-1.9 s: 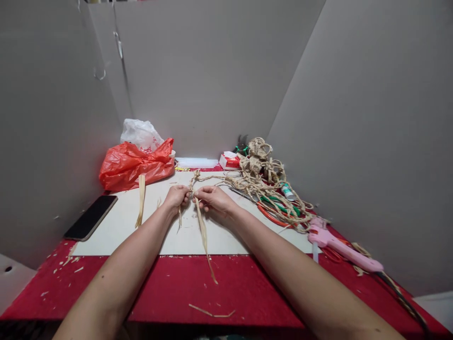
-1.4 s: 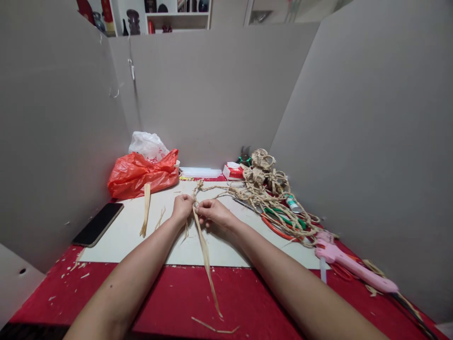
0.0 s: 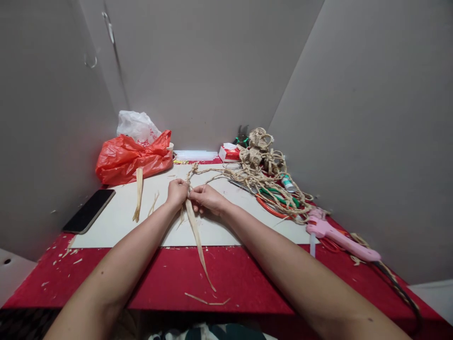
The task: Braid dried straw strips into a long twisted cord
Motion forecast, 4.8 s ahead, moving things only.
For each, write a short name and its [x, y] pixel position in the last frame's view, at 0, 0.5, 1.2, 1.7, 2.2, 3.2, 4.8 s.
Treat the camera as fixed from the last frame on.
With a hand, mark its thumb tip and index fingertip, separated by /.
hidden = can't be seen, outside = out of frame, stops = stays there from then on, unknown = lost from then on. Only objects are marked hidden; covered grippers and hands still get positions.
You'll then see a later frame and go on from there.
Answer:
braided straw cord: [189, 187] [193, 187] [190, 187] [191, 189] [191, 186] [197, 181] [197, 181]
left hand: [188, 183]/[188, 187] [193, 186]/[191, 189] [195, 185]/[190, 188] [194, 185]/[191, 188] [192, 185]/[192, 186] [198, 185]/[196, 185] [198, 184]/[195, 186]
right hand: [187, 198]/[191, 202] [194, 194]/[197, 197] [324, 97]/[323, 94] [200, 194]/[206, 198] [226, 192]/[231, 197] [198, 183]/[202, 185] [201, 180]/[200, 184]

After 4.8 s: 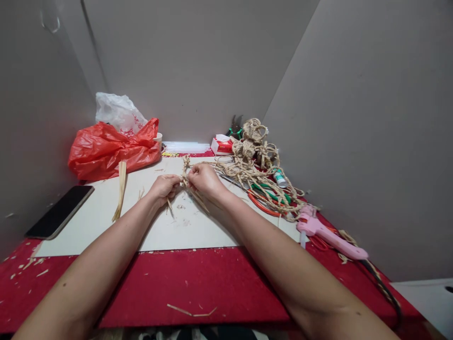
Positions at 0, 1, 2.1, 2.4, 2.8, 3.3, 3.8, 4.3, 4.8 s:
right hand: [189, 176]/[187, 180] [186, 178]/[189, 184] [190, 181]/[193, 186] [191, 180]/[190, 186] [209, 157]/[209, 160] [189, 184]/[191, 187] [191, 182]/[191, 187] [190, 179]/[190, 184] [189, 179]/[190, 184]

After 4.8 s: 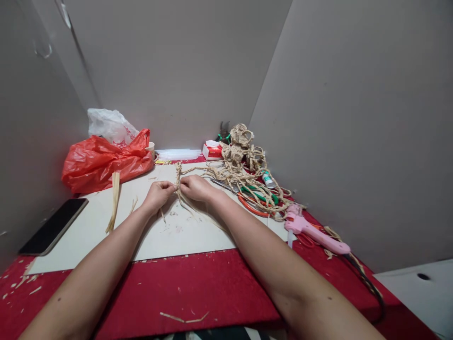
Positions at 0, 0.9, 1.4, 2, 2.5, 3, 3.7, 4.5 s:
left hand: [179, 187]/[177, 192] [176, 190]/[170, 194] [176, 189]/[172, 192] [175, 188]/[171, 192] [174, 189]/[175, 191] [173, 194]/[177, 195] [170, 187]/[171, 188] [178, 192]/[176, 197]
right hand: [181, 187]/[182, 192] [176, 193]/[177, 196] [171, 202]/[171, 200] [173, 186]/[172, 194] [173, 186]/[180, 192] [174, 191]/[175, 194] [175, 191]/[176, 191] [180, 196]/[181, 201]

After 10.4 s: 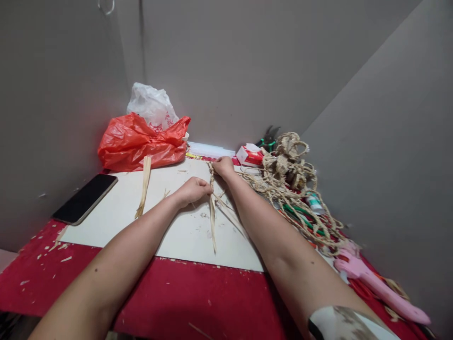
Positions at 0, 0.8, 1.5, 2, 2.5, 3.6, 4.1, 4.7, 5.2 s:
braided straw cord: [212, 181] [216, 189] [216, 188] [216, 186] [218, 186] [218, 185] [219, 187] stops
left hand: [214, 191]/[208, 195] [219, 192]/[212, 193] [220, 193]/[211, 194] [220, 193]/[213, 193] [221, 192]/[213, 192] [222, 195]/[216, 196] [220, 193]/[217, 195] [223, 194]/[219, 195] [219, 192]/[218, 193]
right hand: [211, 166]/[212, 166] [247, 196]/[252, 201] [253, 198]/[256, 192] [217, 192]/[221, 194] [221, 196]/[224, 196] [220, 191]/[221, 197] [224, 199]/[228, 204] [216, 197]/[213, 202] [229, 179]/[227, 189]

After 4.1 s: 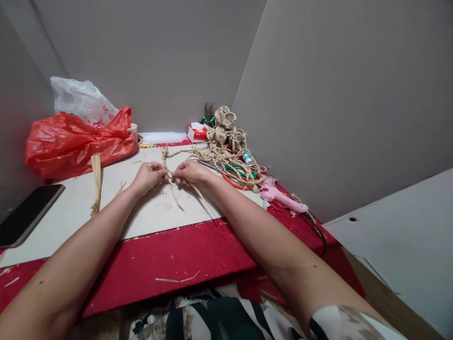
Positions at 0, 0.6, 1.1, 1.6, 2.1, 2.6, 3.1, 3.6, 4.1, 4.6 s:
left hand: [169, 172]/[167, 175] [170, 172]/[167, 174] [167, 172]/[166, 172] [169, 174]/[170, 173] [170, 177]/[170, 176] [168, 179]/[165, 184] [161, 167]/[162, 172] [170, 176]/[170, 182] [172, 178]/[166, 182] [171, 177]/[162, 178]
right hand: [174, 176]/[176, 179] [166, 177]/[165, 182] [172, 158]/[173, 167] [163, 168]/[171, 177] [167, 173]/[171, 178] [166, 174]/[174, 175] [167, 175]/[173, 175] [171, 179]/[172, 184] [174, 177]/[176, 184] [169, 181]/[167, 187]

